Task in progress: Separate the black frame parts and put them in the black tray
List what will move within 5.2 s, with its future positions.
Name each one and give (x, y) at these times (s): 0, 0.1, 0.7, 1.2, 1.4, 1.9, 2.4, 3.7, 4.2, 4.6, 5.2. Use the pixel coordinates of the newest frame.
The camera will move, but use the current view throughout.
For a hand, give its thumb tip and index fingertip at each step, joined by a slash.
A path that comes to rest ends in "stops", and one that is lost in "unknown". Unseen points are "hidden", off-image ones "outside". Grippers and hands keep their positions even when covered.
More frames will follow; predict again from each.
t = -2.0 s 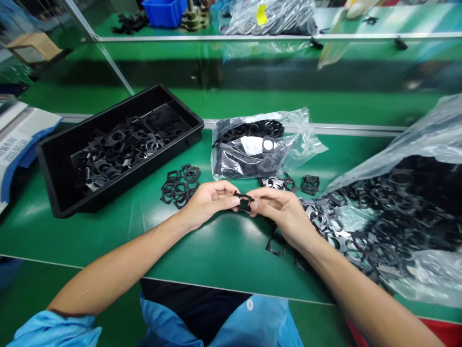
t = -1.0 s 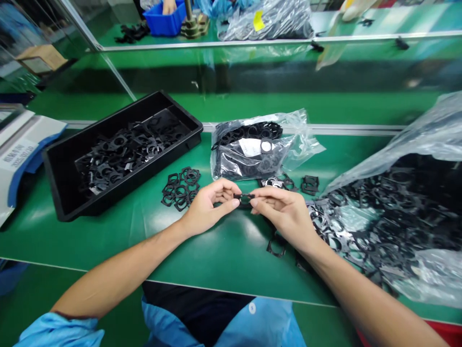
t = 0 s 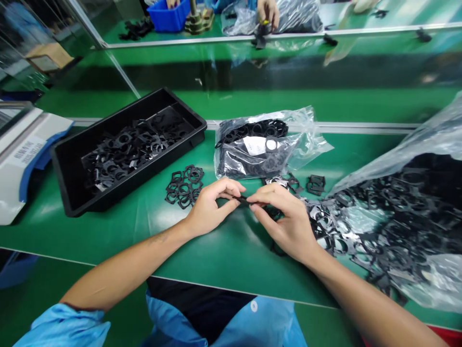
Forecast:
black plastic frame part: (243, 200) (246, 199) (245, 195) (145, 142) (128, 136) hidden hidden hidden hidden hidden hidden
black plastic frame part: hidden hidden hidden hidden hidden (190, 175) (202, 162) (249, 201) stops
left hand: (239, 199)/(238, 197) (242, 199)/(240, 195) (241, 194)/(243, 194) (158, 138)/(163, 135) (125, 139)/(136, 130) (195, 178)/(195, 171) (202, 167)/(209, 151) (240, 204)/(248, 192) (241, 205)/(250, 197) (238, 201)/(240, 202) (242, 205)/(243, 198)
right hand: (254, 202)/(246, 202) (256, 199)/(250, 201) (251, 193)/(249, 195) (264, 186)/(256, 184) (271, 185)/(265, 188) (266, 196)/(265, 189) (270, 189)/(267, 191) (252, 194)/(250, 193) (250, 196)/(250, 194) (248, 201)/(255, 200) (248, 204)/(252, 194)

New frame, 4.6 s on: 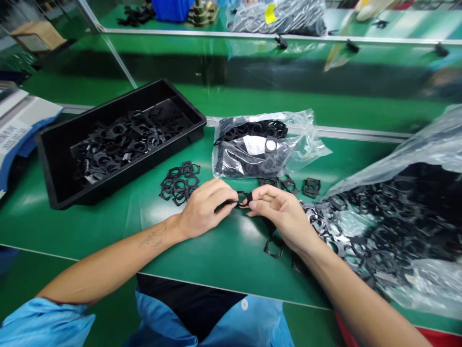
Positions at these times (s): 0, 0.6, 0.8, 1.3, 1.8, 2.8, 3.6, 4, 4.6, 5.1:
left hand: (234, 200)/(237, 201) (239, 204)/(240, 197) (235, 199)/(244, 193) (236, 201)/(246, 192) (237, 202)/(246, 192) (235, 195)/(234, 192) (233, 196)/(232, 196) (234, 197)/(233, 199) (233, 199)/(239, 202) (232, 198)/(235, 198)

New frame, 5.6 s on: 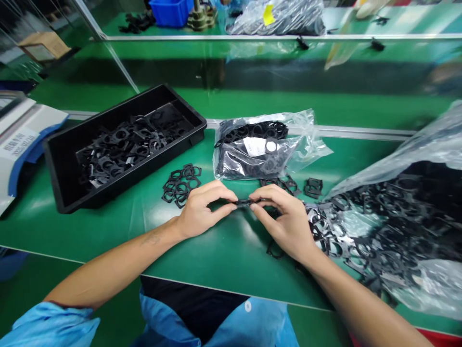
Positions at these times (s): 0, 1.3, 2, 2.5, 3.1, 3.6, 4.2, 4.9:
black plastic frame part: (243, 203) (246, 204) (242, 210) (239, 213) (243, 207) stops
left hand: (238, 203)/(237, 202) (234, 205)/(242, 209) (241, 212)/(239, 211) (242, 208)/(238, 211) (244, 216)/(247, 206) (242, 202)/(236, 201) (244, 205)/(242, 202) (243, 204)/(241, 199)
right hand: (253, 201)/(249, 200) (255, 202)/(250, 204) (248, 208)/(239, 209) (245, 209)/(238, 210) (246, 205)/(247, 207) (246, 201)/(251, 201) (247, 200)/(254, 202) (244, 202)/(251, 204)

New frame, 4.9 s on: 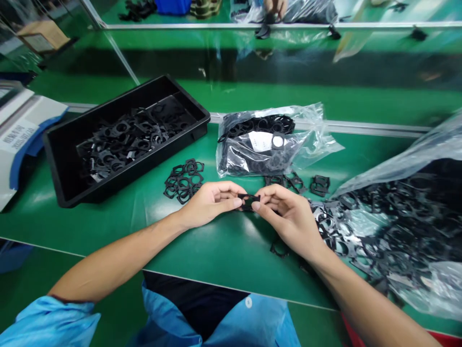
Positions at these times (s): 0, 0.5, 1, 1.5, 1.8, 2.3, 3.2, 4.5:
left hand: (247, 202)/(245, 197) (246, 205)/(245, 196) (246, 204)/(243, 195) (245, 205)/(243, 195) (245, 209)/(243, 200) (247, 205)/(244, 199) (247, 204)/(232, 196) (245, 202)/(244, 197)
right hand: (249, 200)/(256, 202) (251, 199)/(258, 201) (250, 201)/(255, 202) (252, 199)/(259, 199) (251, 201)/(258, 202) (252, 199)/(254, 199) (246, 203)/(248, 209) (252, 202)/(249, 210)

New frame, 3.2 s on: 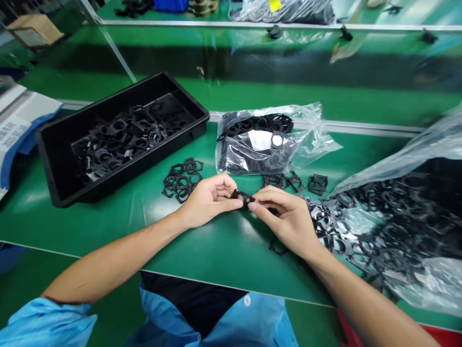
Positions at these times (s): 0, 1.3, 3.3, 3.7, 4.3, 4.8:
black plastic frame part: (243, 200) (246, 202) (244, 211) (243, 211) (247, 203) (244, 205)
left hand: (247, 203)/(232, 195) (245, 201)/(243, 195) (243, 206)/(236, 202) (238, 208)/(236, 202) (237, 198)/(238, 202) (235, 197)/(236, 201)
right hand: (246, 201)/(248, 207) (252, 201)/(249, 209) (250, 219)/(247, 210) (254, 216)/(250, 212) (257, 204)/(255, 202) (251, 212)/(256, 204)

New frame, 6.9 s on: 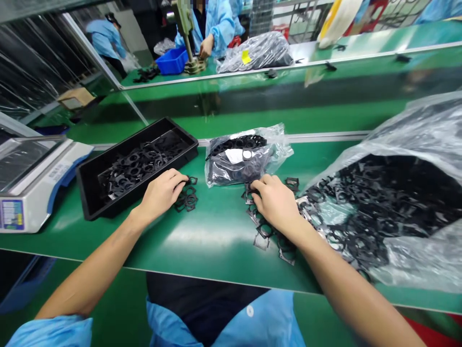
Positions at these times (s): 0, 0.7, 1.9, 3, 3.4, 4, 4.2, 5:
black plastic frame part: (253, 188) (240, 195) (230, 196) (227, 195) (227, 196) (227, 194) (227, 194) (231, 199)
left hand: (183, 182)/(188, 181) (224, 186)/(228, 184) (221, 193)/(220, 191) (224, 192)/(220, 193) (224, 193)/(223, 195) (223, 193)/(220, 192) (223, 194)/(221, 193) (224, 197)/(226, 196)
right hand: (256, 192)/(252, 192) (244, 203)/(242, 202) (234, 199)/(238, 195) (226, 197)/(234, 195) (223, 199)/(233, 197) (228, 196)/(232, 195) (229, 196)/(232, 196) (233, 189)/(240, 191)

